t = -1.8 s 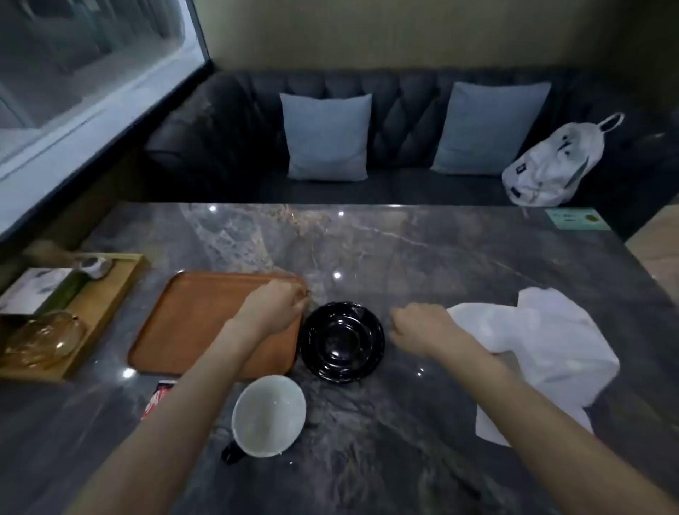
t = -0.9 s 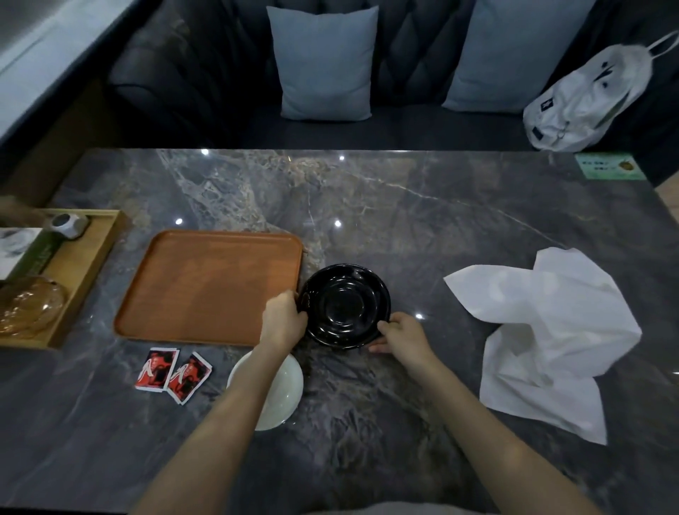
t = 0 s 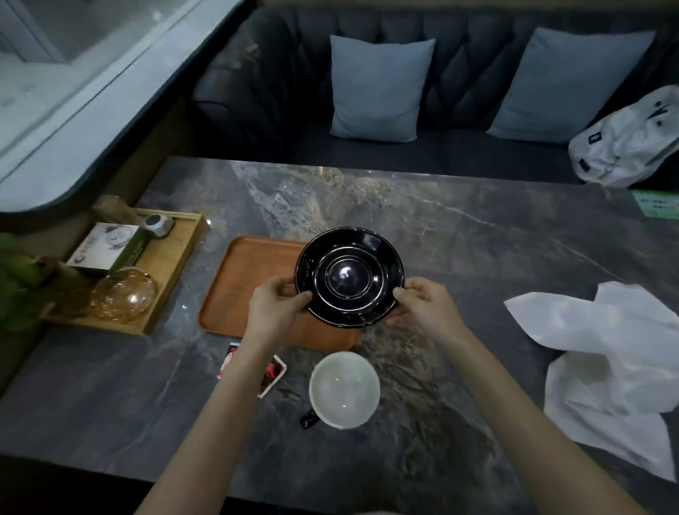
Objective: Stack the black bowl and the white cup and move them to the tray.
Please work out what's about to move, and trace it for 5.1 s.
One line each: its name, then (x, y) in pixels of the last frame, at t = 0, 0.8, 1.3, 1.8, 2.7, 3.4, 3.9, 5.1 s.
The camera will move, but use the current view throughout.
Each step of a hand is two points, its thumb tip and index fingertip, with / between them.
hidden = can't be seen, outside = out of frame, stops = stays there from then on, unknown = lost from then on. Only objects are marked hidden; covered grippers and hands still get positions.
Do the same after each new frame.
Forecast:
black saucer: (349, 277) (251, 275) (249, 280) (251, 280) (251, 290) stops
cup with white interior: (344, 391) (344, 391) (344, 391) (344, 391) (344, 391) (347, 390) (343, 385) (244, 271)
left hand: (309, 295)/(299, 283) (216, 292)/(213, 283) (217, 293)/(213, 289) (220, 293)/(212, 290) (266, 302)/(265, 304) (319, 421)/(314, 406) (314, 410)/(307, 405) (214, 282)/(215, 274)
right hand: (394, 290)/(390, 296) (286, 286)/(288, 284) (283, 289)/(282, 288) (282, 289)/(282, 290) (331, 310)/(334, 315) (377, 372)/(367, 364) (374, 370)/(364, 369) (272, 270)/(273, 263)

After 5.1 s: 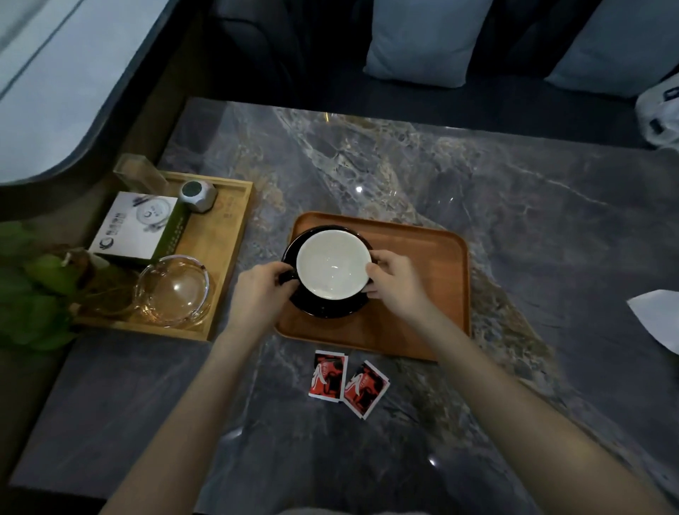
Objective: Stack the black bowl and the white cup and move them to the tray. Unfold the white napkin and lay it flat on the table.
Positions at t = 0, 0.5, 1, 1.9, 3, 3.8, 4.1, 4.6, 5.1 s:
cup with white interior: (333, 265) (328, 259) (334, 258) (319, 261) stops
white cloth napkin: (659, 315) (659, 315) (659, 315) (659, 315) (576, 334) (537, 302) (534, 290) (537, 337) (501, 366)
left hand: (295, 279)/(292, 266) (290, 269)/(287, 259) (297, 272)/(294, 268) (651, 322)/(632, 299) outside outside outside outside (587, 280)/(576, 284)
right hand: (370, 265)/(363, 252) (361, 256)/(357, 243) (374, 258)/(371, 268) outside outside outside outside outside outside

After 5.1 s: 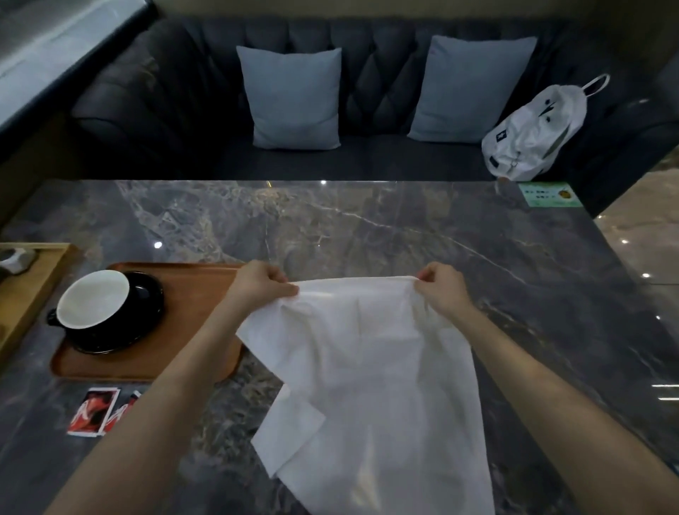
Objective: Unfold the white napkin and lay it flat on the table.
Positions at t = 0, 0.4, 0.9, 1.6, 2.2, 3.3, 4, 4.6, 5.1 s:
white cloth napkin: (377, 393) (370, 375) (366, 367) (367, 370) (361, 365) (371, 360) (372, 370) (368, 366) (362, 360)
left hand: (298, 288)/(290, 292) (333, 263)/(328, 251) (388, 338)/(375, 312) (378, 329)/(371, 309) (310, 333)/(305, 303) (267, 388)/(248, 375) (255, 424)/(261, 427) (227, 442)/(220, 433) (323, 415)/(314, 386)
right hand: (418, 285)/(414, 282) (425, 276)/(414, 276) (420, 265)/(411, 263) (394, 310)/(404, 299) (395, 312)/(408, 292) (340, 360)/(350, 328) (315, 413)/(325, 366) (317, 416)/(328, 369) (358, 418)/(367, 381)

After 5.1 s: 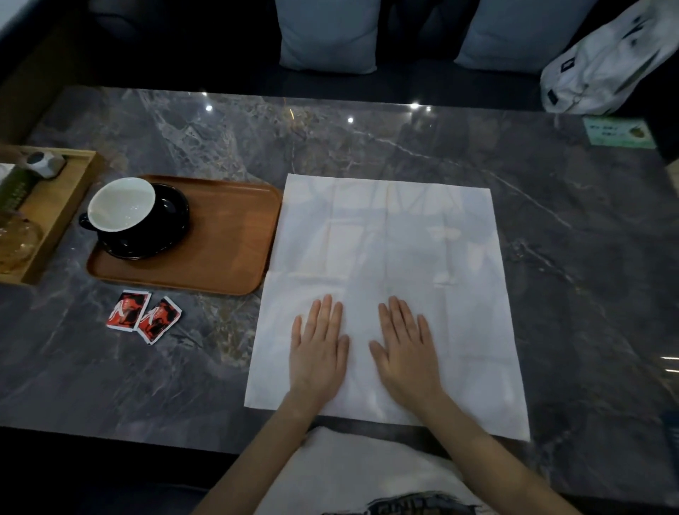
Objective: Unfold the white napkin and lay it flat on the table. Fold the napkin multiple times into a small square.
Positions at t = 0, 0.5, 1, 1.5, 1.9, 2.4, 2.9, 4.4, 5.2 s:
white cloth napkin: (387, 292) (387, 292) (387, 292) (387, 292) (387, 292) (382, 286) (385, 308) (380, 341) (382, 343)
left hand: (342, 334)/(333, 309) (344, 334)/(333, 303) (363, 315)/(358, 298) (386, 248)/(376, 224) (387, 241)/(380, 229) (390, 243)/(381, 228) (375, 232)/(377, 211) (349, 406)/(351, 409) (361, 412)/(355, 418)
right hand: (376, 340)/(386, 309) (408, 352)/(423, 318) (436, 316)/(433, 298) (411, 255)/(408, 253) (387, 182)/(383, 169) (390, 184)/(388, 184) (399, 226)/(396, 220) (392, 411)/(391, 409) (392, 411)/(399, 427)

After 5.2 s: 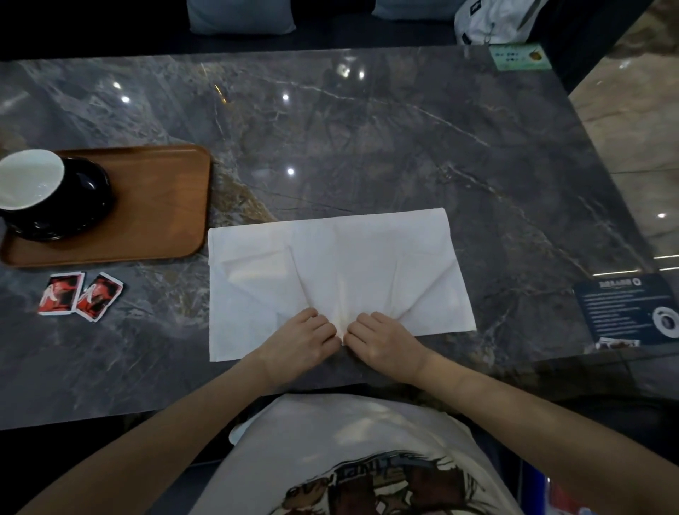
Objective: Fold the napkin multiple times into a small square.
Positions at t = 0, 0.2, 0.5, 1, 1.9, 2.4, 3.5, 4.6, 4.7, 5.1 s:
left hand: (325, 338)/(320, 345) (345, 345)/(348, 325) (360, 328)/(373, 296) (344, 343)/(360, 329) (343, 348)/(351, 347) (311, 357)/(325, 343) (208, 356)/(212, 360) (358, 260)/(345, 228) stops
right hand: (353, 331)/(361, 343) (371, 347)/(366, 330) (419, 324)/(410, 320) (478, 327)/(470, 329) (446, 333)/(449, 329) (341, 298)/(335, 280) (329, 331)/(330, 274) (409, 238)/(419, 214) (423, 232)/(435, 210) (423, 232)/(437, 215)

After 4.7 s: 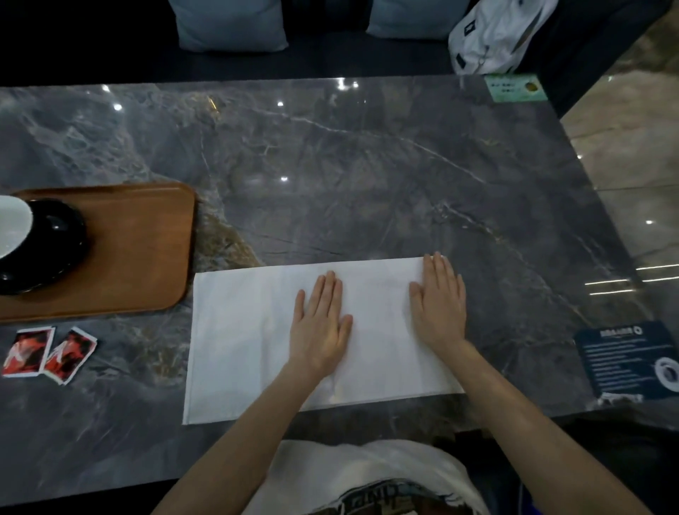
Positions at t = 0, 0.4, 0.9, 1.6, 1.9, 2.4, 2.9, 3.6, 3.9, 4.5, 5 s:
white cloth napkin: (324, 338) (326, 334) (327, 334) (292, 337) (262, 343) (252, 336) (257, 335) stops
left hand: (350, 312)/(337, 274) (351, 308)/(336, 272) (352, 308)/(336, 272) (341, 336)/(315, 292) (258, 378)/(255, 352) (200, 392)/(185, 371) (190, 407)/(196, 417) (252, 335)/(234, 311) (239, 322)/(225, 303) (241, 329)/(225, 303) (294, 337)/(282, 309)
right hand: (418, 280)/(431, 254) (418, 277)/(432, 258) (433, 252)/(429, 261) (315, 232)/(307, 232) (240, 248)/(244, 254) (191, 266)/(198, 271) (188, 275)/(199, 278) (195, 298)/(192, 277) (278, 299)/(288, 264) (250, 349)/(264, 320) (300, 354)/(311, 320)

